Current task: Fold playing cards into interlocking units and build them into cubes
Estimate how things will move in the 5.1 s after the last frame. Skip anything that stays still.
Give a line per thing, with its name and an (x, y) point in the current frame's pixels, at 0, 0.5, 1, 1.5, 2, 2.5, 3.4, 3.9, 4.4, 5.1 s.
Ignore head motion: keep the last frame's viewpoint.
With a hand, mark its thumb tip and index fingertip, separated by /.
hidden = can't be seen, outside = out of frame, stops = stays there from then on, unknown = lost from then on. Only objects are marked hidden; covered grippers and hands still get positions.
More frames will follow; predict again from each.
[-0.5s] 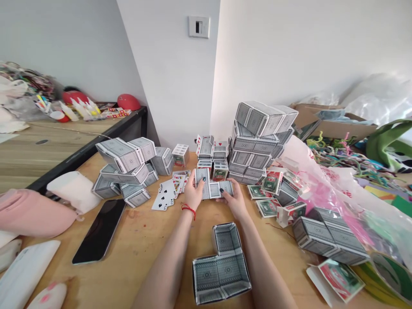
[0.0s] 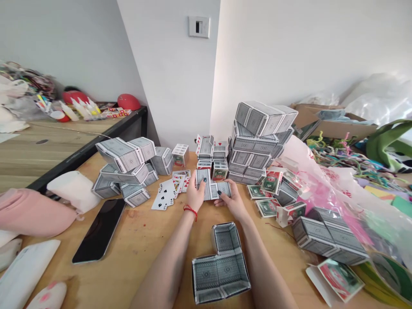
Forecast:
left hand: (204, 181)/(197, 169) (206, 181)/(200, 170) (207, 182)/(202, 170) (214, 185)/(209, 176) (215, 189)/(202, 173) (209, 184)/(204, 175) (210, 182)/(210, 183) (211, 183)/(209, 187) (211, 183)/(210, 185) (209, 183)/(202, 191)
right hand: (220, 193)/(225, 182) (217, 195)/(222, 184) (219, 196)/(223, 185) (224, 190)/(228, 180) (223, 190)/(224, 190) (227, 187)/(228, 186) (225, 190)/(222, 188) (225, 191)/(221, 189) (222, 190)/(220, 186) (218, 193)/(220, 190)

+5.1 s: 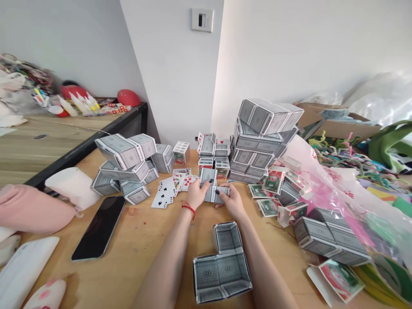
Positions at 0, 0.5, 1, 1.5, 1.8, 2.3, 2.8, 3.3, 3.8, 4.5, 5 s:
folded interlocked playing card unit: (212, 188) (212, 187) (209, 183) (207, 183) (212, 187) (211, 188) (217, 184) (218, 183) (215, 183) stops
left hand: (210, 181)/(203, 189) (211, 182)/(207, 186) (196, 178)/(203, 181) (203, 179)/(206, 174) (204, 179)/(204, 173) (200, 177)/(205, 177) unknown
right hand: (219, 192)/(221, 188) (228, 183)/(223, 185) (221, 189)/(215, 187) (216, 194)/(211, 187) (217, 192)/(206, 197) (217, 191)/(204, 201) (220, 188)/(207, 193) (221, 186)/(208, 193) (220, 187)/(207, 198) (221, 187)/(222, 189) (226, 186)/(224, 184)

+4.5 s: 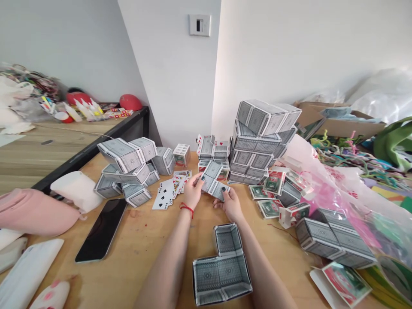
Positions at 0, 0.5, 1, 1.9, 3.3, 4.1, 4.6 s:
folded interlocked playing card unit: (213, 181) (213, 184) (214, 185) (215, 184) (214, 183) (215, 191) (215, 186)
left hand: (204, 180)/(203, 174) (207, 183)/(206, 187) (213, 184)/(212, 182) (215, 186)/(213, 184) (218, 190)/(213, 183) (211, 188)/(216, 182) (207, 182)/(211, 178)

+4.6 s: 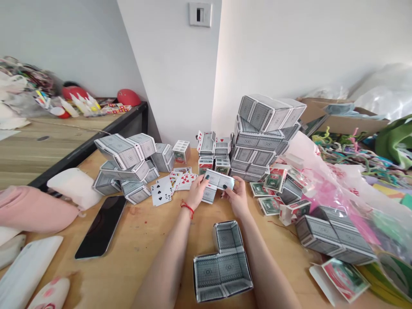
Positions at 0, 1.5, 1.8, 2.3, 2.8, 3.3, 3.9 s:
folded interlocked playing card unit: (216, 183) (218, 195) (218, 192) (226, 187) (226, 187) (226, 186) (221, 188)
loose face-up spade cards: (162, 191) (162, 191) (162, 191) (162, 192) (178, 189) (193, 185) (193, 185)
left hand: (207, 179)/(211, 175) (211, 181)/(212, 185) (203, 176)/(209, 181) (191, 180)/(180, 173) unknown
right hand: (226, 187)/(234, 179) (219, 192)/(220, 180) (224, 188)/(225, 177) (234, 184)/(233, 177) (234, 184)/(233, 177) (233, 183)/(232, 180) (230, 184)/(228, 184)

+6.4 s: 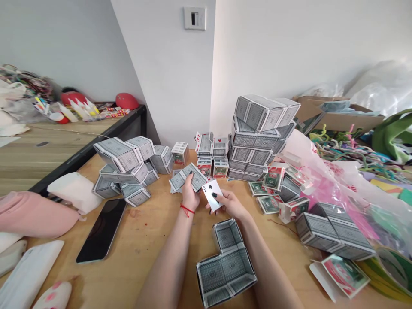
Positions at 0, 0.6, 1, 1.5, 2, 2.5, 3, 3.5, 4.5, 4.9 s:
left hand: (194, 173)/(199, 171) (202, 175)/(206, 169) (205, 176)/(211, 174) (206, 176)/(212, 175) (189, 173)/(192, 165) (188, 171)/(193, 168) (187, 172)/(193, 168) (191, 172)/(197, 168) (190, 171)/(193, 167) (194, 172)/(199, 170)
right hand: (215, 195)/(212, 197) (213, 197)/(214, 201) (213, 197)/(215, 201) (213, 195)/(214, 199) (210, 202)/(209, 203) (208, 202)/(208, 204) stops

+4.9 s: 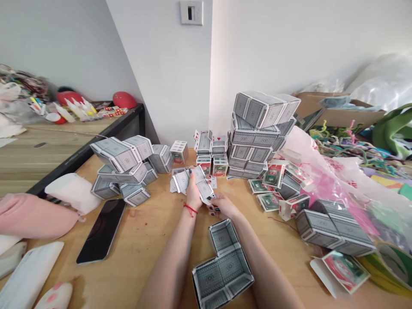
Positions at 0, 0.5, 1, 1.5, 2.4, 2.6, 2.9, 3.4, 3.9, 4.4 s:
folded interlocked playing card unit: (193, 181) (193, 180) (194, 181) (200, 177) (204, 184) stops
single black-suit playing card: (208, 197) (208, 197) (208, 198) (217, 184) (222, 186) (223, 186) (223, 187) stops
left hand: (193, 171)/(198, 168) (190, 170)/(195, 168) (192, 171)/(197, 166) (189, 174)/(197, 165) (204, 188)/(202, 174) (204, 188)/(204, 177) stops
right hand: (206, 200)/(211, 201) (206, 203)/(211, 202) (206, 199)/(210, 202) (219, 189)/(215, 181) (222, 183)/(223, 187) (222, 184)/(224, 187) (222, 184)/(223, 188) (224, 184)/(224, 189) (226, 183)/(227, 189) (229, 183)/(231, 186)

